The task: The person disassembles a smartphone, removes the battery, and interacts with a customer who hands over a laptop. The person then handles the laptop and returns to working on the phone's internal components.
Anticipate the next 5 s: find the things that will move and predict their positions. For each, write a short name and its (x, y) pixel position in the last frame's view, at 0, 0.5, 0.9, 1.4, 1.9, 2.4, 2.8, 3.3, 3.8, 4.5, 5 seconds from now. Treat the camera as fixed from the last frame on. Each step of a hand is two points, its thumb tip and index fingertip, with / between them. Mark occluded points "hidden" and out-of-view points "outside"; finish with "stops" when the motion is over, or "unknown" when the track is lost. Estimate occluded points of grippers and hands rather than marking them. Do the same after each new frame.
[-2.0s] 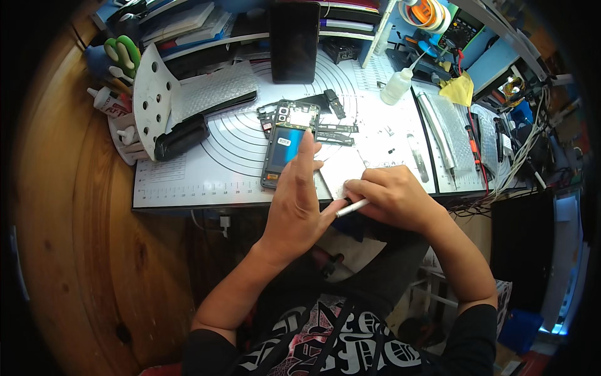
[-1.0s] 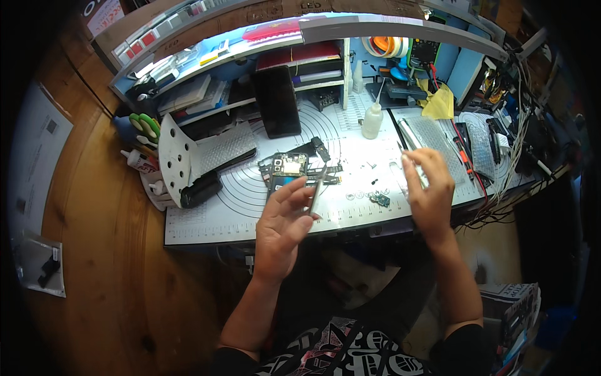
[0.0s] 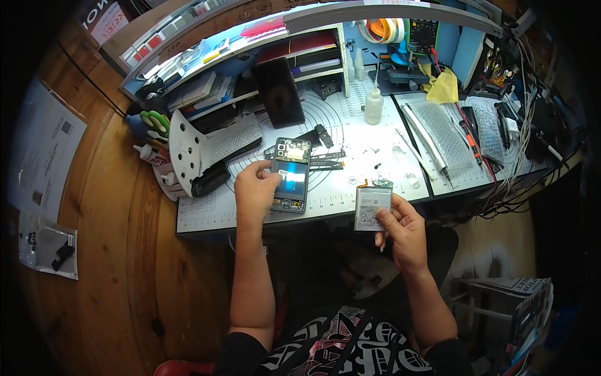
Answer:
opened black smartphone: (290, 175) (295, 181) (323, 202) (331, 212) (337, 230) (334, 231) (328, 232) (315, 238) (270, 240) (268, 233) (274, 235)
silver phone battery: (373, 209) (328, 206) (327, 219) (334, 227) (341, 244) (340, 243) (334, 245) (323, 250) (279, 250) (277, 243) (283, 245)
left hand: (273, 178)/(267, 164) (277, 190)/(277, 171) (310, 222)/(300, 188) (324, 231)/(311, 194) (315, 238)/(313, 199) (327, 239)/(318, 204) (327, 237)/(318, 207) (304, 251)/(309, 214) (272, 239)/(277, 215) (270, 234)/(276, 209) (277, 234)/(279, 209)
right hand: (383, 210)/(376, 198) (343, 210)/(341, 190) (341, 228)/(346, 200) (352, 244)/(351, 234) (362, 260)/(358, 249) (363, 257)/(355, 248) (354, 256)/(351, 250) (347, 261)/(341, 251) (338, 237)/(336, 229) (331, 159)/(331, 151) (327, 161)/(331, 156)

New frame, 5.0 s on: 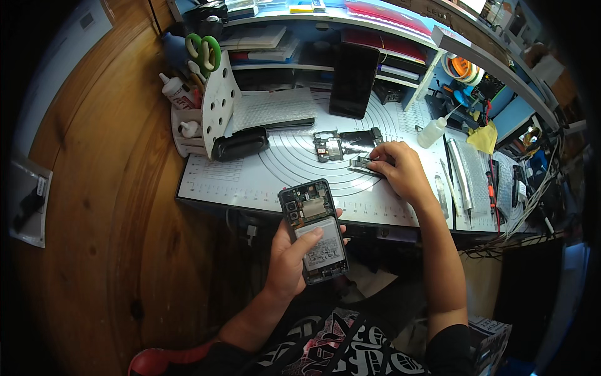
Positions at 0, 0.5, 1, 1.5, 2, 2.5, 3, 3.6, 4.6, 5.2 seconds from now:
opened black smartphone: (315, 231) (311, 231) (316, 225) (328, 216) (355, 221) (372, 233) (375, 243) (376, 243) (375, 240) (378, 246)
silver phone battery: (319, 243) (316, 242) (323, 236) (334, 228) (360, 233) (376, 250) (376, 257) (375, 262) (375, 257) (378, 257)
black flex ribbon cable: (372, 162) (369, 160) (392, 141) (395, 195) (406, 218) (395, 234) (395, 258) (390, 258) (378, 255) (382, 263)
left hand: (318, 230)/(322, 203) (313, 229)/(315, 203) (318, 222)/(320, 196) (329, 215)/(329, 192) (360, 220)/(357, 192) (383, 234)/(380, 209) (385, 242)/(383, 213) (387, 245)/(383, 221) (364, 247)/(374, 215) (371, 260)/(377, 230)
right hand: (372, 166)/(376, 162) (375, 169)/(370, 161) (397, 145)/(395, 128) (396, 203)/(394, 191) (405, 231)/(411, 219) (394, 263)/(396, 238) (418, 262)/(415, 249) (390, 275)/(398, 258) (375, 275)/(385, 258) (394, 273)/(393, 259)

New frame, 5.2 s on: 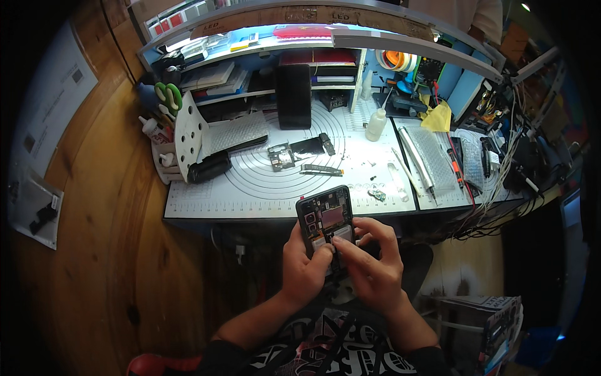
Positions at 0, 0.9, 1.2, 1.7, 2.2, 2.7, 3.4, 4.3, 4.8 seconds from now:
opened black smartphone: (328, 232) (325, 233) (323, 231) (313, 231) (306, 229) (305, 228) (315, 233) (333, 240) (331, 250)
silver phone battery: (332, 243) (321, 247) (319, 246) (312, 247) (306, 248) (309, 241) (319, 247) (341, 254) (341, 262)
black flex ribbon cable: (332, 246) (330, 249) hidden hidden hidden (308, 245) (317, 244) (334, 252) (332, 261)
left hand: (326, 247)/(326, 219) (322, 245)/(322, 216) (324, 246)/(325, 219) (313, 243)/(313, 217) (306, 237)/(306, 216) (301, 232)/(303, 204) (311, 230)/(316, 216) (328, 241)/(320, 212) (324, 256)/(313, 228)
right hand: (351, 257)/(338, 240) (346, 255)/(330, 232) (345, 255)/(329, 232) (333, 251)/(317, 232) (326, 248)/(312, 226) (324, 247)/(316, 238) (319, 253)/(309, 244) (335, 264)/(332, 256) (330, 273)/(328, 257)

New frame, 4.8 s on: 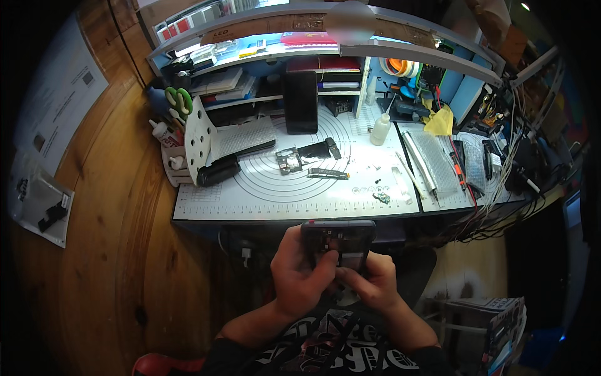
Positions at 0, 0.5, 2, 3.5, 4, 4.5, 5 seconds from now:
opened black smartphone: (338, 250) (350, 263) (326, 234) (320, 237) (319, 232) (316, 229) (319, 240)
silver phone battery: (347, 261) hidden (331, 251) (329, 254) (327, 249) (325, 247) (325, 258)
black flex ribbon cable: (339, 260) hidden (347, 248) (369, 252) (344, 240) (337, 245) (341, 253)
left hand: (332, 255)/(321, 229) (343, 274)/(332, 239) (330, 235)/(317, 207) (318, 243)/(307, 208) (317, 239)/(306, 207) (325, 234)/(309, 207) (329, 245)/(313, 210)
right hand: (337, 273)/(335, 257) (339, 276)/(341, 258) (367, 250)/(372, 243) (381, 252)/(386, 244) (363, 270)/(358, 255) (353, 270)/(346, 256) (352, 264)/(355, 254)

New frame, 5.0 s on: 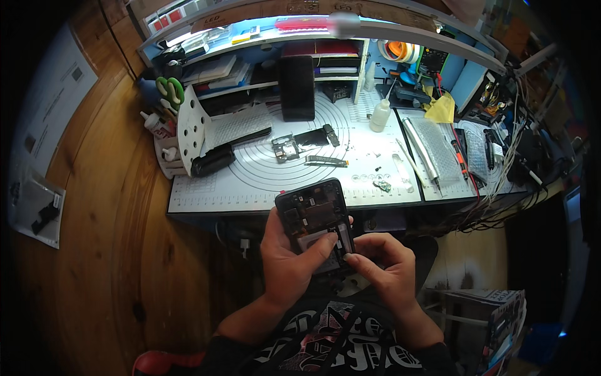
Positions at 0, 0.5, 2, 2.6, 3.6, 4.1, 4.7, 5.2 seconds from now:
opened black smartphone: (316, 230) (316, 228) (313, 231) (315, 230) (300, 233) (270, 225) (275, 216) (317, 214)
silver phone battery: (323, 250) (323, 248) (318, 250) (319, 247) (303, 245) (274, 235) (271, 225) (308, 218)
black flex ribbon cable: (340, 244) (339, 243) (330, 243) (330, 241) (312, 243) (282, 232) (282, 227) (312, 229)
left hand: (328, 236)/(310, 199) (325, 231)/(311, 199) (317, 221)/(310, 198) (324, 218)/(316, 202) (291, 217)/(292, 202) (270, 223)/(264, 201) (273, 214)/(283, 190) (318, 231)/(317, 187)
right hand: (352, 256)/(354, 245) (343, 259)/(345, 250) (335, 265)/(339, 258) (340, 251)/(333, 253) (319, 251)/(313, 251) (324, 178)/(325, 174) (316, 203)/(309, 206) (362, 207)/(346, 211)

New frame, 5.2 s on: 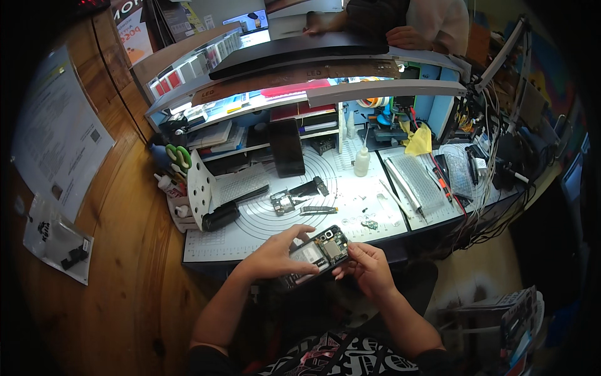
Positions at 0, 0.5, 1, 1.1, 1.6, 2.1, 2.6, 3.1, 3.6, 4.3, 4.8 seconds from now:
opened black smartphone: (313, 257) (310, 233) (306, 235) stops
silver phone battery: (305, 260) (301, 235) stops
black flex ribbon cable: (309, 269) (302, 243) (299, 243) stops
black laptop: (299, 53) (299, 53) (299, 53) (299, 53) (294, 52) (281, 56) (282, 57) (294, 55) (301, 43) stops
left hand: (315, 270)/(312, 233) (304, 256)/(307, 218) (303, 258)/(303, 223) (301, 253)/(299, 217) (214, 80)/(200, 72) (224, 72)/(217, 69) (222, 71)/(219, 71) (225, 76)/(216, 70) stops
right hand: (352, 246)/(338, 251) (362, 232)/(353, 232) (391, 225)/(382, 222) (401, 212)/(394, 207) (361, 53)/(367, 36) (326, 52)/(330, 41) (327, 54)/(332, 45) (325, 13)/(340, 16) outside outside outside

